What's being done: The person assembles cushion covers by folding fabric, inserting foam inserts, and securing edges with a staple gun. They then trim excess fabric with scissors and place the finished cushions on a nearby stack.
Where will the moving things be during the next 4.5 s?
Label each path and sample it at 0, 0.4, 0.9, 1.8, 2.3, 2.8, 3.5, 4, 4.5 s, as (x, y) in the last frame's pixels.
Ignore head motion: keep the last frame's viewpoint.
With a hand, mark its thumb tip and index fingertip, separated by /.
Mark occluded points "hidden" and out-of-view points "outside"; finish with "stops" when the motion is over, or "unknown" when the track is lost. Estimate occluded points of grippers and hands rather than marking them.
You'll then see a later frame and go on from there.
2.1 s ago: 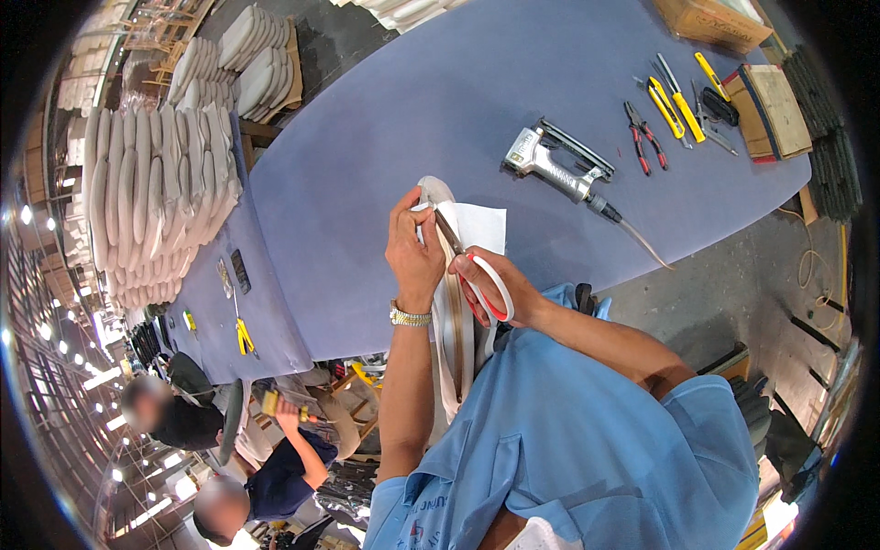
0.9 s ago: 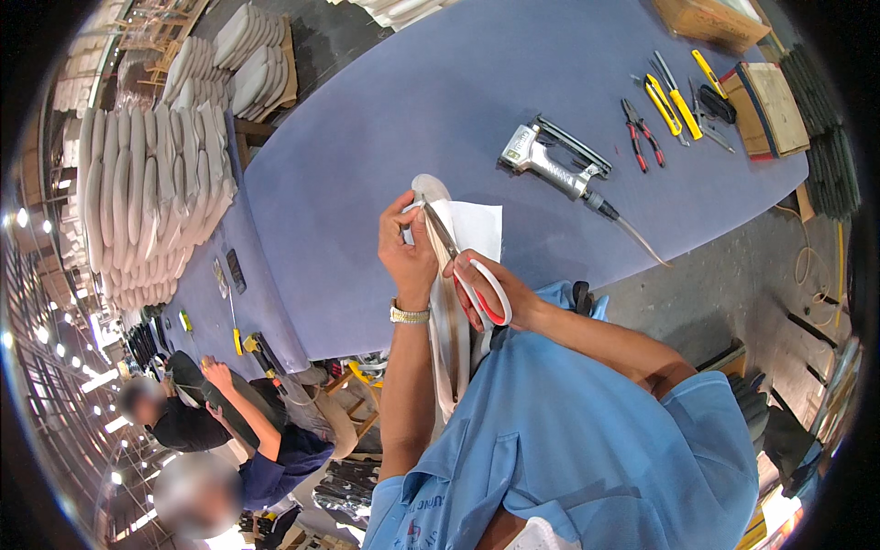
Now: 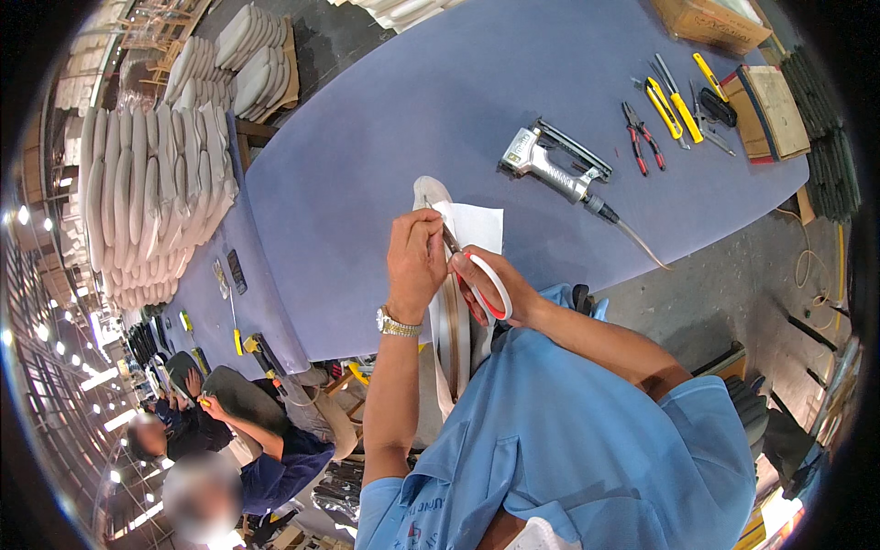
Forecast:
beige cushion with white fabric flaps: (451, 296) (447, 295) (449, 297) (450, 297) (451, 298) (450, 298) (452, 296) (454, 296) (457, 276)
red and white handled scissors: (465, 264) (463, 260) (464, 266) (463, 263) (459, 262) (459, 260) (461, 258) (466, 259) (580, 204)
left hand: (435, 228)/(435, 223) (389, 218)/(384, 209) (427, 232)/(425, 200) (432, 228)/(426, 218) (432, 230)/(427, 216) (419, 224)/(416, 212) (423, 230)/(425, 216) (418, 223)/(418, 214) (433, 247)/(426, 236)
right hand: (458, 254)/(455, 281) (458, 254)/(455, 280) (463, 253)/(448, 274) (465, 253)/(452, 276) (459, 252)/(453, 278) (465, 250)/(449, 273) (462, 250)/(452, 272) (465, 254)/(457, 274) (578, 195)/(582, 169)

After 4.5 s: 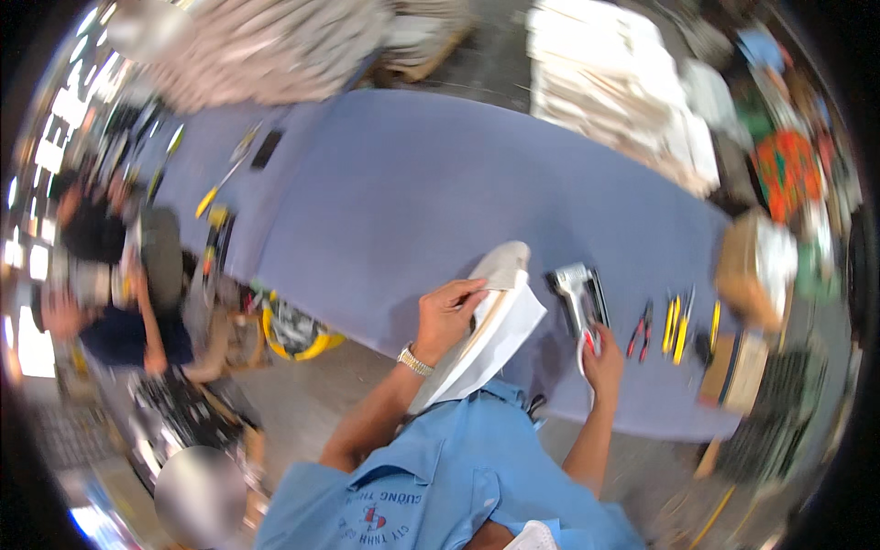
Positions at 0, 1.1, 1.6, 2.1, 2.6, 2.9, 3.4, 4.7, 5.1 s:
beige cushion with white fabric flaps: (484, 327) (466, 332) (474, 294) (513, 250) (489, 266) (483, 267) (493, 277) (473, 279) (475, 278)
red and white handled scissors: (586, 346) (620, 338) stops
left hand: (478, 293)/(480, 281) (437, 336)/(437, 324) (462, 281)/(442, 229) (449, 322)/(420, 292) (435, 351)/(412, 326) (430, 356)/(412, 332) (434, 361)/(422, 331) (420, 352)/(414, 322) (411, 352)/(405, 324)
right hand: (581, 339)/(596, 325) (522, 295)/(512, 295) (529, 260)/(510, 257) (441, 270)/(452, 260) (420, 347)/(422, 337) (433, 356)/(435, 345) (437, 346)/(444, 339) (440, 345)/(442, 341) (544, 315)/(546, 298)

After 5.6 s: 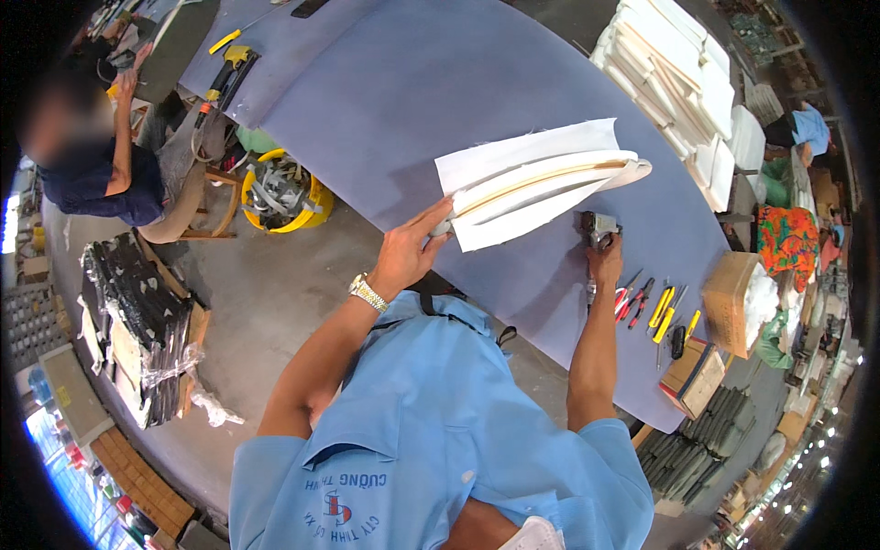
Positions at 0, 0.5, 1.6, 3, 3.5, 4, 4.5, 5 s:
silver pneumatic staple gun: (600, 241) (533, 275) (489, 272) (486, 276) (472, 271) (490, 316) (549, 325) (575, 292)
left hand: (446, 237)/(451, 202) (451, 244)/(460, 210) (442, 245)/(455, 212) (440, 250)/(453, 212) (438, 242)/(449, 202) (435, 234)/(439, 193) (426, 231)/(426, 197) (435, 256)/(434, 221)
right hand: (590, 247)/(613, 233) (504, 286)/(521, 269) (467, 285)/(477, 261) (467, 293)/(478, 262) (455, 279)/(468, 263) (481, 329)/(490, 304) (538, 336)/(549, 324) (576, 299)/(591, 284)

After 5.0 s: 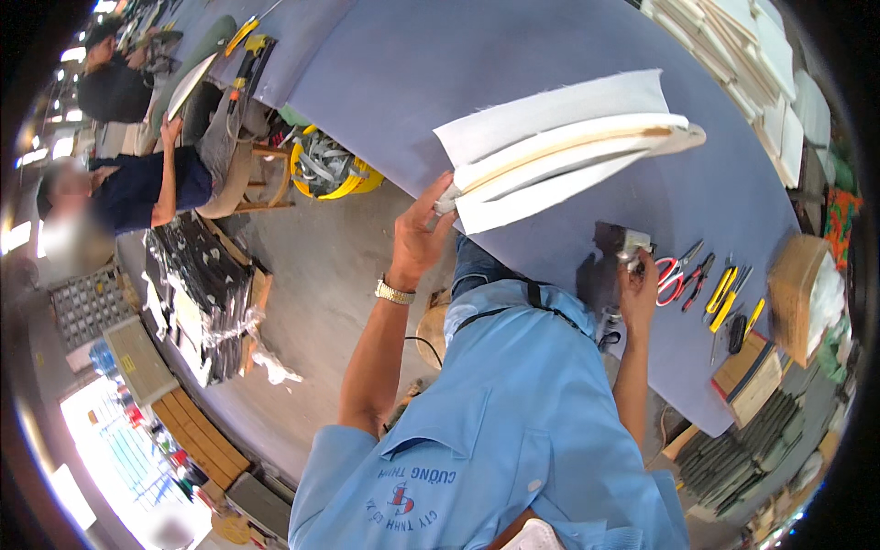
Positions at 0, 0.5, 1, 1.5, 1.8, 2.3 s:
beige cushion with white fabric flaps: (564, 151) (572, 192) (572, 200) (580, 203) (579, 200) (574, 164)
silver pneumatic staple gun: (622, 258) (610, 274) stops
left hand: (453, 214)/(447, 177) (469, 243)/(459, 201) (473, 251)/(463, 206) (465, 256)/(456, 215) (464, 253)/(454, 213) (484, 242)/(477, 219)
right hand: (622, 267)/(642, 251) (624, 200)/(602, 219) (593, 222)/(586, 226) (664, 205)/(654, 209) (675, 205)/(654, 194) (683, 150)/(662, 145)

